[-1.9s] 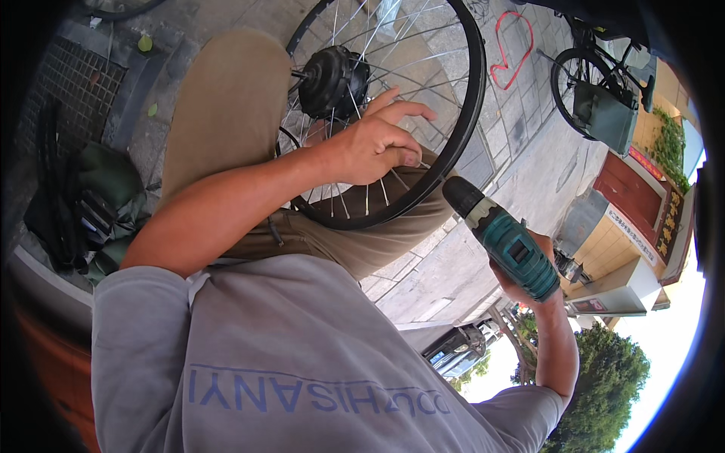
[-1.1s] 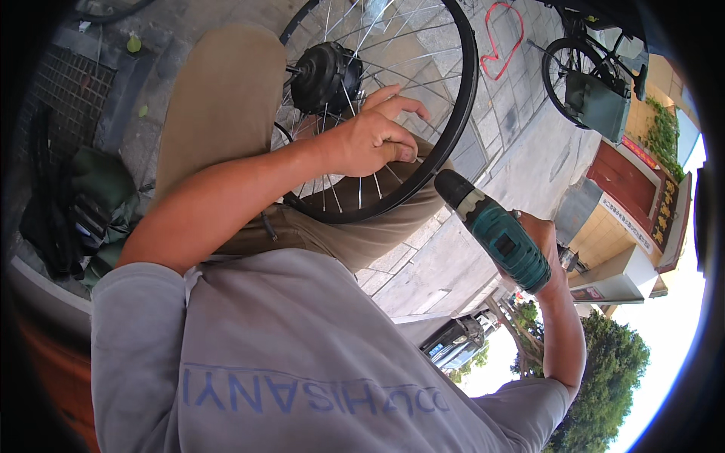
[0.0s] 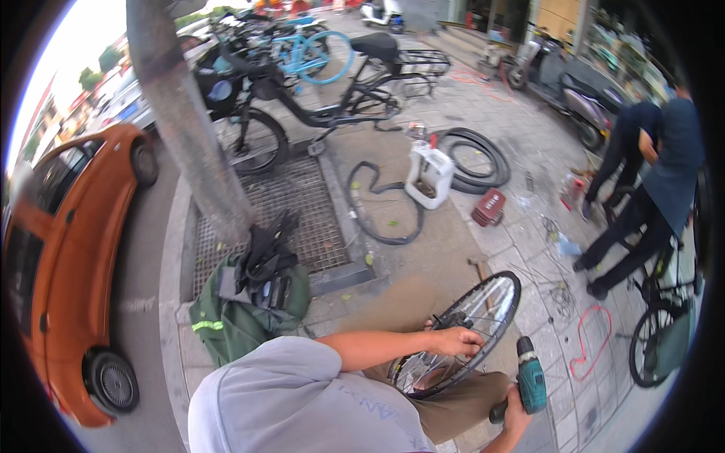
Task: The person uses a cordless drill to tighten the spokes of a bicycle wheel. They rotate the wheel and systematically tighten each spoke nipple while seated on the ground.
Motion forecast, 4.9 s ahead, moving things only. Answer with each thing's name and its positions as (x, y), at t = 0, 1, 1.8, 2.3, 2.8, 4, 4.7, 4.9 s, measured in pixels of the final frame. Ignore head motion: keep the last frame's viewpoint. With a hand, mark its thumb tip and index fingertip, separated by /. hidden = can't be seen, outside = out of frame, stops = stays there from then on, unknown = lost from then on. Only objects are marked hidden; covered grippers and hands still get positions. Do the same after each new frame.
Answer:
teal cordless drill: (528, 379) (513, 407) (510, 407) (519, 401) (515, 395) (529, 388) stops
black spoked bicycle wheel with hub motor: (455, 333) (471, 334) stops
left hand: (478, 352)/(484, 350) (472, 350)/(476, 357) (467, 370)/(478, 332) (476, 370)/(485, 337) (458, 362)/(468, 334) stops
right hand: (512, 388)/(516, 383) (503, 402)/(498, 401) (500, 402)/(495, 402) (510, 396)/(505, 393) (506, 388)/(502, 387) (521, 382)/(516, 380) stops

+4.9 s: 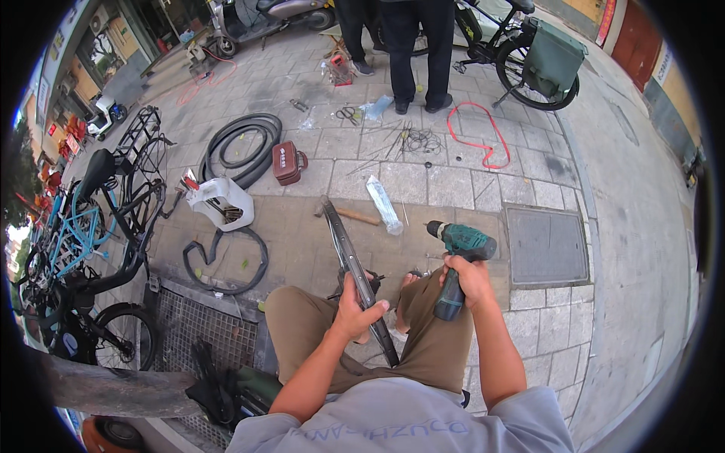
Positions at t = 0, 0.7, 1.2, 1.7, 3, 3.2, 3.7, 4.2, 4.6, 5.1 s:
teal cordless drill: (462, 249) (463, 252) (469, 250) (476, 286) (480, 311) (499, 302) (511, 297) (517, 283) stops
black spoked bicycle wheel with hub motor: (359, 281) (356, 285) (359, 281) (359, 287) (377, 279) (384, 278) (385, 275) stops
left hand: (385, 306)/(369, 278) (395, 329)/(376, 297) (403, 331)/(386, 295) (389, 328)/(386, 288) (429, 316)/(419, 285) (441, 314)/(432, 285) (446, 309)/(436, 283) (447, 303)/(438, 273) stops
right hand: (448, 258)/(446, 258) (450, 261)/(449, 259) (456, 258)/(452, 256) (459, 310)/(457, 290) (462, 330)/(463, 319) (483, 322)/(483, 316) (499, 322)/(497, 316) (507, 312)/(506, 315) (505, 309)/(505, 312) (514, 311)/(509, 310)

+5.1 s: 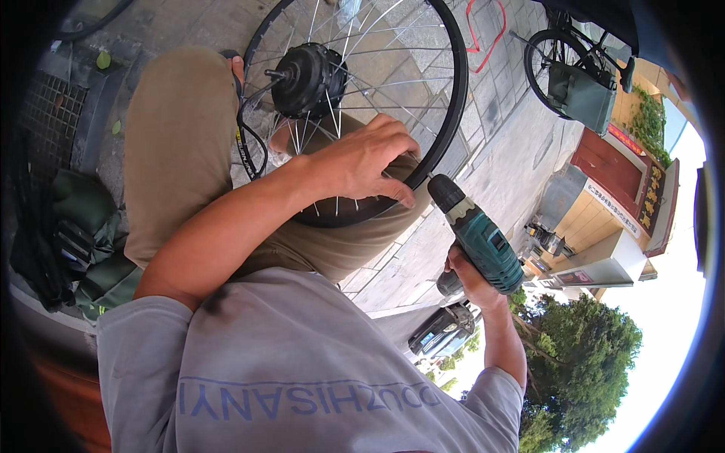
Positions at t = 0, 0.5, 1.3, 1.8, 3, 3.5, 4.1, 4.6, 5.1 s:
teal cordless drill: (479, 240) (470, 230) (465, 235) (444, 251) (465, 227) (419, 254) (411, 271) (450, 292) (436, 256)
black spoked bicycle wheel with hub motor: (342, 93) (343, 91) (339, 84) (330, 86) (337, 89) (311, 102) (317, 89) (326, 103) (327, 95)
left hand: (407, 207)/(413, 155) (404, 190)/(410, 133) (401, 110)/(388, 97) (390, 116)/(383, 110) (408, 112)/(389, 92) (357, 99)/(350, 86) (336, 122)/(338, 108) (335, 158)/(359, 119) (336, 152)/(364, 126)
right hand: (451, 257)/(449, 254) (461, 246)/(471, 238) (454, 250)/(457, 243) (433, 263)/(443, 256) (450, 248)/(454, 237) (427, 279)/(439, 252) (428, 285)/(440, 266) (458, 288)/(472, 266) (441, 265)/(456, 236)

